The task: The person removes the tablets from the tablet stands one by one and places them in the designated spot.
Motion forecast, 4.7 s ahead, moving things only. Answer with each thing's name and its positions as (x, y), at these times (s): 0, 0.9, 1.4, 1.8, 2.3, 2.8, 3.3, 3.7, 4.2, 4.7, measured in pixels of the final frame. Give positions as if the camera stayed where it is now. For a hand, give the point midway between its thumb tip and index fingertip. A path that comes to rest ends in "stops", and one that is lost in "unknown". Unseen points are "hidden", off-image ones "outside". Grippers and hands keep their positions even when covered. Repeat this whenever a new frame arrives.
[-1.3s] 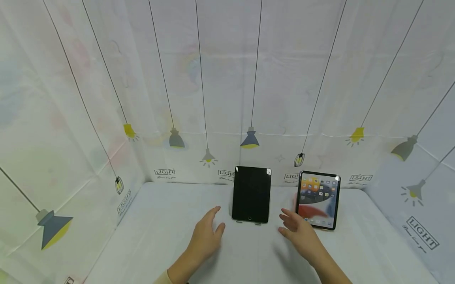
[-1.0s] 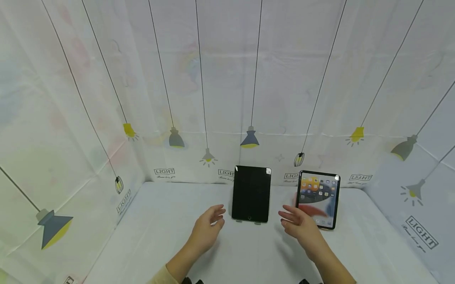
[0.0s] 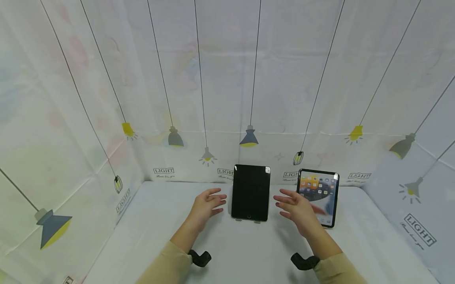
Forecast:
black tablet with dark screen: (251, 192) (251, 192) (251, 192) (251, 192) (251, 193) (251, 193) (249, 195) (249, 202) (249, 211) (249, 219)
left hand: (227, 192) (229, 175) (235, 172) (236, 170) (241, 172) (241, 172) (239, 173) (238, 178) (238, 184) (238, 192)
right hand: (284, 193) (281, 180) (280, 176) (278, 173) (275, 174) (274, 176) (272, 176) (273, 181) (273, 187) (273, 194)

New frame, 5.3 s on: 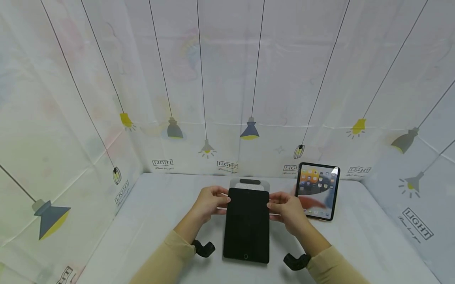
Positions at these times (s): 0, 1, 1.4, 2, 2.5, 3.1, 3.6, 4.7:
black tablet with dark screen: (247, 224) (244, 241) (244, 245) (244, 250) (244, 253) (243, 256) stops
left hand: (236, 195) (233, 211) (233, 216) (233, 221) (233, 224) (231, 226) (229, 227) (227, 223)
right hand: (271, 198) (268, 215) (268, 220) (269, 225) (268, 228) (269, 231) stops

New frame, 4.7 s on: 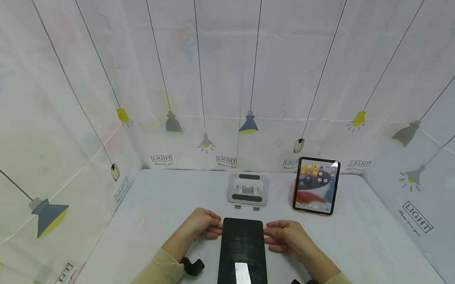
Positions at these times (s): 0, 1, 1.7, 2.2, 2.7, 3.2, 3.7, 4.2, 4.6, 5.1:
left hand: (226, 219) (240, 213) (258, 207) (268, 201) (275, 193) (281, 187) (284, 180) (286, 177) (288, 174) (294, 171)
right hand: (272, 226) (291, 221) (312, 216) (328, 211) (340, 203) (348, 198) (352, 191) (351, 185) (349, 181) (348, 178)

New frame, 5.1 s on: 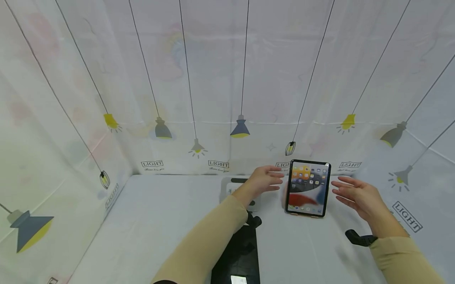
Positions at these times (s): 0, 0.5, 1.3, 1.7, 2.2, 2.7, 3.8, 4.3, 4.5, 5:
tablet with colorful home screen: (308, 188) (308, 188) (309, 188) (310, 189) (311, 190) (311, 190) (308, 200) (309, 210) (309, 213) (308, 219)
left hand: (286, 174) (289, 171) (292, 169) (294, 171) (297, 173) (298, 173) (294, 178) (294, 186) (294, 188) (290, 194)
right hand: (339, 179) (336, 174) (336, 173) (335, 173) (334, 174) (334, 176) (331, 181) (330, 188) (330, 190) (327, 196)

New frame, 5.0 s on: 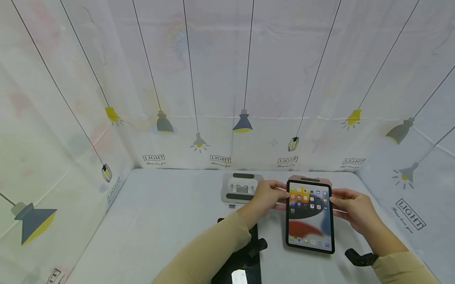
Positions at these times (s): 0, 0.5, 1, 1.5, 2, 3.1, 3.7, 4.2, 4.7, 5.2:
tablet with colorful home screen: (310, 216) (308, 223) (305, 230) (304, 236) (302, 242) (302, 252) (301, 257) (301, 260) stops
left hand: (293, 190) (291, 196) (287, 202) (285, 207) (284, 212) (283, 223) (281, 228) (280, 232) stops
right hand: (330, 193) (328, 200) (324, 207) (321, 211) (321, 217) (320, 227) (320, 233) (324, 239) stops

